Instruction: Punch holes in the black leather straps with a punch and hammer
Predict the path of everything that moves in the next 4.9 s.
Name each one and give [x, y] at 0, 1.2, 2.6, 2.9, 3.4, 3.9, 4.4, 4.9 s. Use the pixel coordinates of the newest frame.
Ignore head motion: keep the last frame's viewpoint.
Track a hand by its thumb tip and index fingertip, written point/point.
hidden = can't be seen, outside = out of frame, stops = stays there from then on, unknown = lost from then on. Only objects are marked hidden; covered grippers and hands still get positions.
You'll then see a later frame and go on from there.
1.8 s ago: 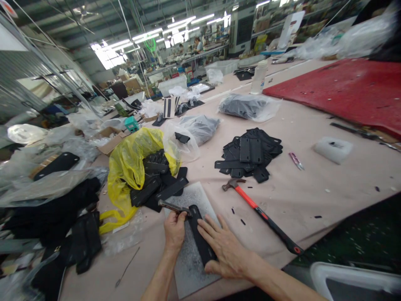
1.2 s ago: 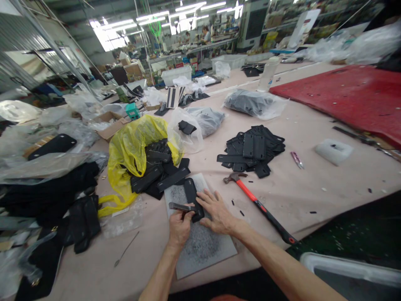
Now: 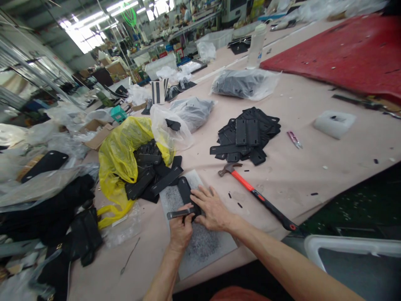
red and black claw hammer: [255, 193] [246, 161] [247, 200] stops
metal hole punch: [180, 213] [192, 210] [189, 209] [171, 205] [167, 214] [166, 215] [169, 213] [168, 211]
black leather strap: [187, 195] [187, 194] [187, 194] [185, 193] [188, 198] [218, 168] [231, 148] [231, 148]
left hand: [191, 213]/[193, 208] [191, 214]/[194, 214] [192, 212]/[194, 205] [182, 208]/[185, 203] [177, 215]/[179, 210] [174, 216]/[177, 211] stops
right hand: [198, 221]/[190, 197] [215, 194]/[217, 194] [207, 210]/[196, 197] [200, 216]/[189, 203] [187, 206]/[191, 191] [219, 166]/[219, 160] [163, 188]/[158, 183] [171, 185]/[166, 179]

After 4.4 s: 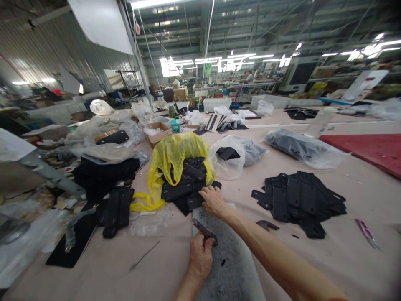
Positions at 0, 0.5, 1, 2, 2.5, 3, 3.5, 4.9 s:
red and black claw hammer: [269, 227] [269, 227] [269, 227] [269, 227] [269, 227] [269, 227] [299, 280] hidden
metal hole punch: [205, 231] [204, 228] [199, 227] [216, 222] [217, 223] [225, 226] [228, 228] hidden
black leather strap: [200, 199] [202, 198] [232, 254] [226, 249] [227, 250] [232, 258] [237, 270] hidden
left hand: [210, 237]/[214, 234] [210, 236]/[213, 233] [209, 233]/[210, 230] [226, 228]/[228, 225] [227, 229]/[229, 226] [229, 231]/[231, 228] [228, 233]/[231, 231] unknown
right hand: [204, 203]/[200, 196] [211, 204]/[207, 195] [238, 254]/[235, 235] [228, 262]/[231, 240] [227, 261]/[232, 239] [238, 263]/[237, 241] [285, 272]/[287, 274] unknown

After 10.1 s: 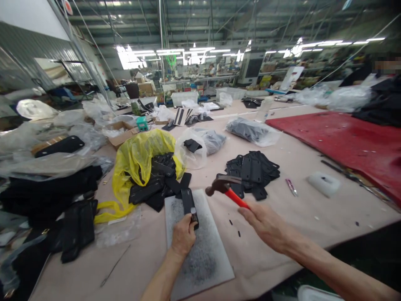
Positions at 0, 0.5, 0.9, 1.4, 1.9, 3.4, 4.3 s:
red and black claw hammer: [244, 207] [255, 225] stops
metal hole punch: [194, 215] [192, 215] [169, 213] [172, 217] [179, 213] [185, 210] [187, 209]
left hand: [194, 222]/[197, 220] [194, 221]/[197, 216] [182, 215]/[183, 212] [182, 221]/[184, 218] [185, 217]/[189, 214] stops
right hand: [240, 210]/[247, 221] [216, 216]/[205, 203] [203, 222]/[193, 211] [190, 210]/[197, 193] [201, 222]/[196, 218] [200, 226]/[196, 227] [208, 215]/[209, 218]

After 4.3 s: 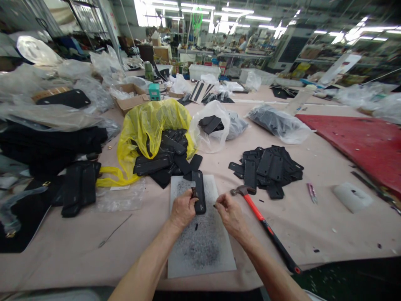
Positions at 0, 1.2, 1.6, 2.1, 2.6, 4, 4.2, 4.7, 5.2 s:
metal hole punch: [194, 191] [184, 188] [168, 199] outside outside outside outside outside outside
black leather strap: [199, 191] [197, 192] [280, 167] hidden hidden hidden hidden hidden hidden
thin metal rod: [115, 231] [115, 231] [115, 231] [115, 231] [115, 240] outside outside outside outside
left hand: [193, 198]/[197, 195] [192, 195]/[194, 192] [178, 204]/[179, 205] outside/[139, 291] [114, 296]/outside outside outside outside outside
right hand: [218, 202]/[218, 205] [201, 175]/[203, 174] [286, 160]/[288, 157] [142, 220]/[138, 219] [122, 230]/[122, 229] outside outside outside outside

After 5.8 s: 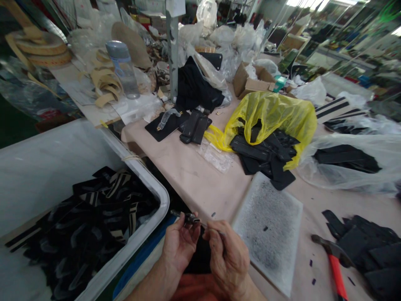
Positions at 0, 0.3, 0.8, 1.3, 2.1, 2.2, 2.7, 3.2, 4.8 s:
metal hole punch: [187, 217] [187, 217] [186, 218] [187, 218] [183, 214] [183, 214] [182, 214] [183, 216] [163, 228]
thin metal rod: [209, 227] [210, 230] [215, 227] [217, 225] [214, 220] [211, 219] [212, 218] [223, 225] [231, 217]
left hand: [185, 215]/[191, 215] [184, 215]/[191, 213] [182, 215]/[189, 212] [184, 216]/[190, 211] [187, 213]/[189, 210] [187, 213]/[189, 210] [186, 212]/[189, 210] [182, 215]/[186, 211] [167, 229]/[169, 228]
right hand: [212, 232]/[202, 227] [209, 235]/[200, 231] [212, 235]/[203, 230] [215, 231]/[207, 228] [220, 220]/[212, 219] [216, 219]/[208, 218] [213, 219]/[207, 217] [224, 234]/[220, 229] [232, 218]/[226, 214]

